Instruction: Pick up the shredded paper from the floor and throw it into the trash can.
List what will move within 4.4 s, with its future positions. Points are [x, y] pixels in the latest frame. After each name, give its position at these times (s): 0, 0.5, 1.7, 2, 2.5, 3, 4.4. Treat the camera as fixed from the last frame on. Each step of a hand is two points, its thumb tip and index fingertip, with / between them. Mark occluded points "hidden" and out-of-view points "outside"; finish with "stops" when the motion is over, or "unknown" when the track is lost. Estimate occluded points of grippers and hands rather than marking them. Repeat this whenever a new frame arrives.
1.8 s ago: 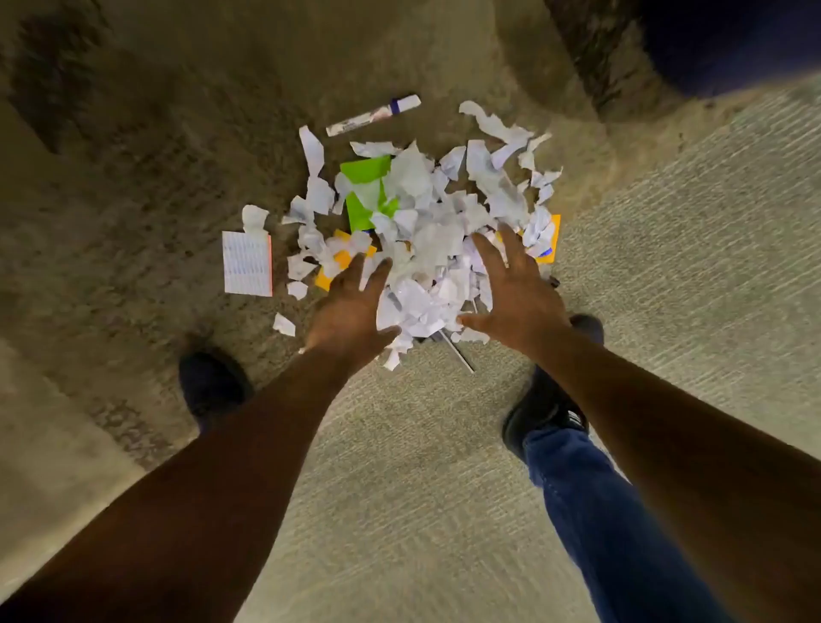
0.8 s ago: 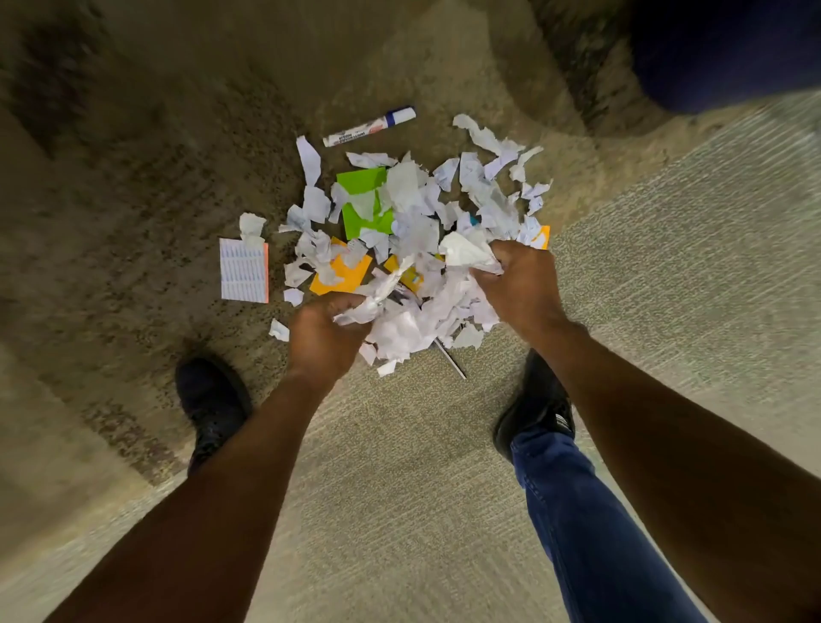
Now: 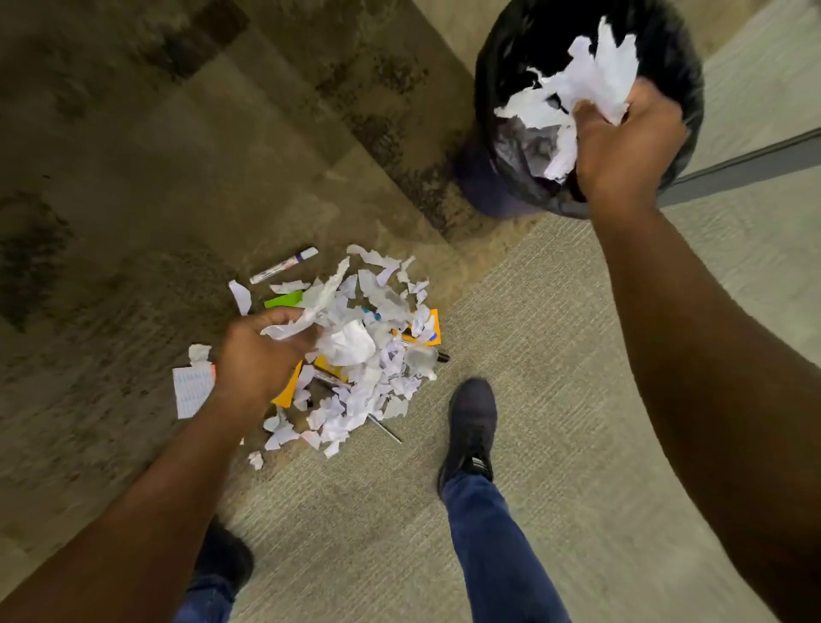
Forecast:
bunch of torn white paper: [577, 93] [601, 139] hidden hidden hidden hidden hidden
bunch of torn white paper: [328, 321] [506, 169] hidden hidden hidden hidden hidden
bunch of torn white paper: hidden hidden [383, 372] [383, 372] [367, 384] [381, 392] hidden
bunch of torn white paper: hidden hidden [345, 409] [345, 409] [349, 399] [324, 426] [597, 101]
left hand: [322, 319]/[307, 320] [521, 166]/[506, 150] [332, 379]/[326, 360] [362, 428]/[317, 403] [347, 414]/[342, 408] [325, 430]/[320, 436] [605, 102]/[591, 93]
right hand: [578, 101]/[590, 90] [623, 132]/[632, 121] [408, 368]/[418, 336] [379, 392]/[408, 349] [384, 391]/[376, 374] [398, 379]/[395, 376] [585, 225]/[582, 216]

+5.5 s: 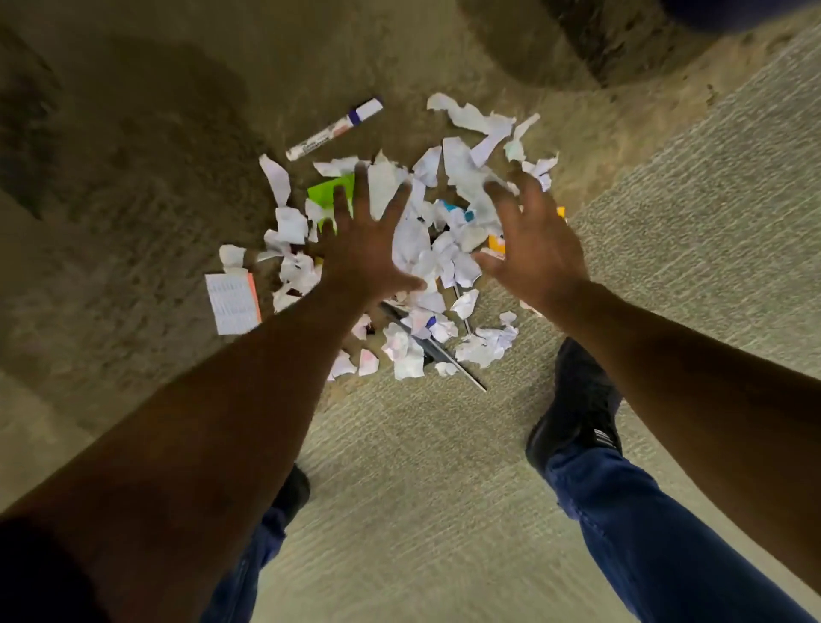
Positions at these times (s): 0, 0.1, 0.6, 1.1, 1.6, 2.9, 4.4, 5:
bunch of torn white paper: [395, 206] [395, 206] [411, 232] [313, 257] [295, 279] [347, 157] hidden hidden
bunch of small white paper scraps: hidden hidden [432, 259] [432, 259] [393, 269] [761, 2] hidden hidden
left hand: [426, 287]/[406, 183] [432, 278]/[426, 174] [403, 237]/[395, 217] [311, 248]/[303, 242] [286, 281]/[272, 271] [343, 154]/[361, 106] [453, 106]/[459, 112] [397, 364]/[386, 306]
right hand: [473, 256]/[490, 188] [451, 248]/[465, 196] [447, 302]/[445, 257] [421, 284]/[424, 219] [395, 286]/[378, 249] outside [660, 215]/[653, 189] [494, 326]/[503, 293]

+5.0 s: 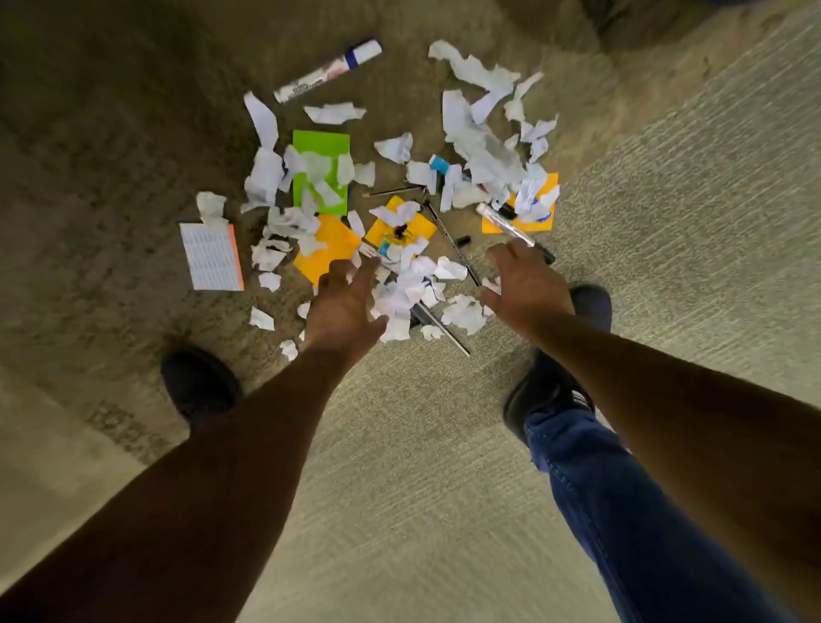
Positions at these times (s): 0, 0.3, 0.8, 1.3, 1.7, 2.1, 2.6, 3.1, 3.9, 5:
bunch of small white paper scraps: [395, 306] [395, 306] [403, 307] [382, 315] [421, 305] [429, 300] [369, 326] [363, 330] [361, 318] hidden
bunch of small white paper scraps: [472, 306] [472, 306] [478, 312] [523, 275] [506, 277] [461, 299] [459, 299] [429, 287] [490, 243] hidden
left hand: [386, 325]/[377, 266] [414, 339]/[420, 275] [390, 315]/[398, 294] [380, 309]/[378, 288] [440, 308]/[424, 264] [422, 283]/[423, 270] [361, 307]/[350, 305] [390, 334]/[372, 315] [357, 291]/[350, 297] unknown
right hand: [483, 291]/[494, 258] [485, 331]/[498, 279] [481, 323]/[476, 299] [527, 293]/[528, 260] [506, 276]/[508, 262] [459, 312]/[465, 286] [472, 317]/[455, 284] [444, 309]/[416, 278] [497, 237]/[484, 230] outside

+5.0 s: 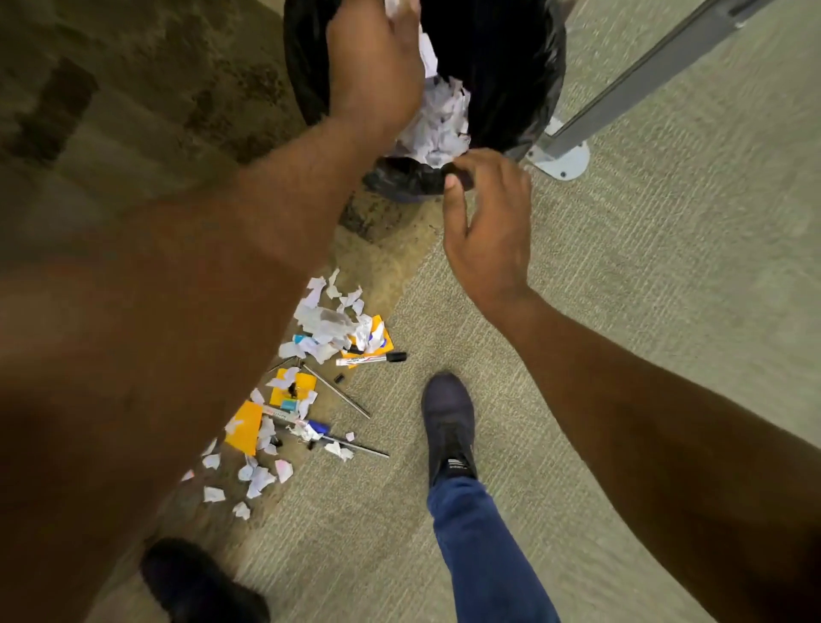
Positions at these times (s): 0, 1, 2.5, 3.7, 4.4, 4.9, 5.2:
bunch of torn white paper: [168, 392] [168, 392] [176, 412] [214, 409] [190, 342] [405, 83] hidden
bunch of small white paper scraps: [138, 438] [138, 438] [142, 454] [144, 492] [74, 407] [289, 40] [377, 65]
left hand: [407, 6]/[411, 37] [201, 498]/[186, 479] [164, 436]/[163, 428] [189, 467]/[182, 466] [180, 358]/[160, 360] [316, 56]/[318, 47] [377, 88]/[385, 71]
right hand: [456, 182]/[461, 172] [276, 436]/[283, 400] [215, 436]/[168, 406] [217, 383]/[210, 389] [194, 263]/[223, 311] outside/[410, 1] [420, 4]/[407, 42]

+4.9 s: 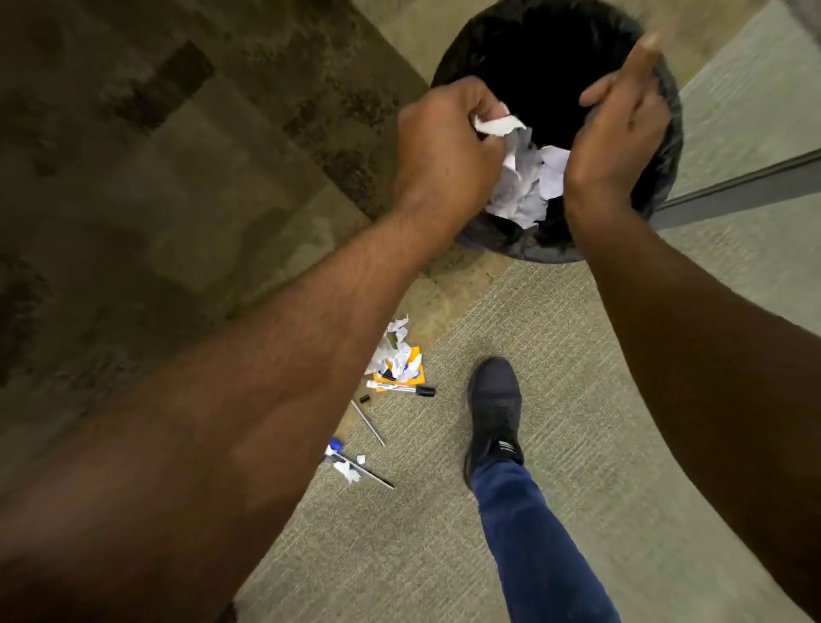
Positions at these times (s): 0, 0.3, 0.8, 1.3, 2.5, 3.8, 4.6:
bunch of small white paper scraps: [498, 126] [530, 147] hidden hidden hidden hidden hidden
bunch of torn white paper: [358, 330] [358, 330] [358, 330] [358, 330] [350, 301] [485, 97] hidden
bunch of torn white paper: hidden hidden [395, 351] [395, 351] [369, 311] [577, 125] hidden
left hand: [488, 129]/[493, 123] [514, 160]/[520, 144] [306, 299]/[309, 282] [349, 375]/[365, 333] [354, 318]/[346, 284] [481, 123]/[478, 104] [350, 218]/[365, 199]
right hand: [639, 58]/[584, 105] [572, 98]/[541, 121] [416, 263]/[418, 250] [401, 386]/[394, 320] [376, 321]/[369, 289] [551, 125]/[555, 121] [470, 213]/[453, 203]

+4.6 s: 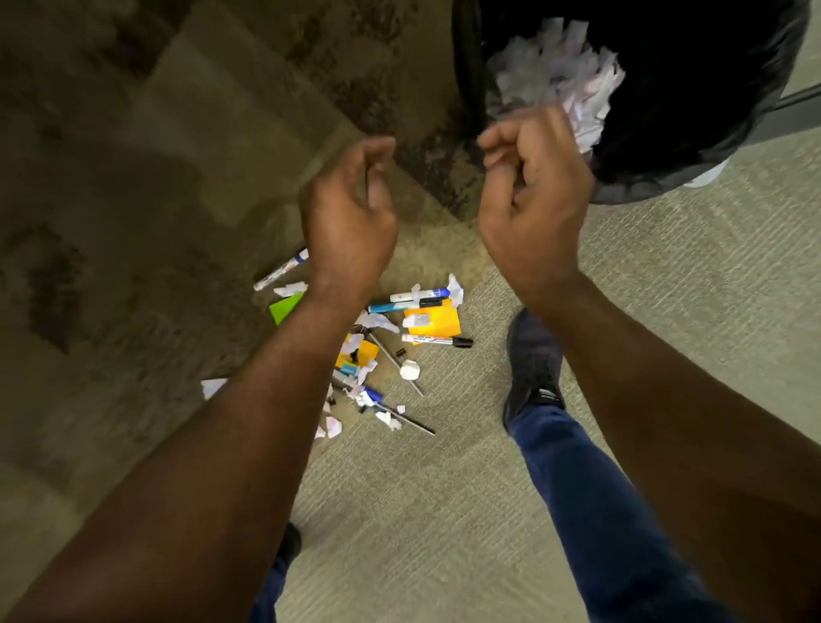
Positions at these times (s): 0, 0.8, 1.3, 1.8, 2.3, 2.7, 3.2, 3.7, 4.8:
bunch of small white paper scraps: [376, 321] [353, 316] [379, 313] [367, 316] [371, 340] [363, 336] [390, 217] [608, 19] hidden
bunch of small white paper scraps: [454, 289] [456, 293] [413, 298] [424, 292] [410, 323] [422, 318] [470, 200] hidden hidden
left hand: [372, 170]/[387, 143] [336, 315]/[341, 303] [387, 323]/[370, 298] [360, 309]/[357, 306] [368, 335]/[362, 338] [360, 331]/[352, 335] [387, 216]/[377, 221] [583, 24]/[580, 8] [251, 403]/[246, 384]
right hand: [518, 153]/[496, 141] [464, 291]/[454, 276] [414, 300]/[408, 282] [421, 287]/[416, 288] [420, 318]/[413, 306] [416, 313]/[423, 309] [477, 207]/[458, 200] outside/[642, 48] [329, 332]/[325, 315]

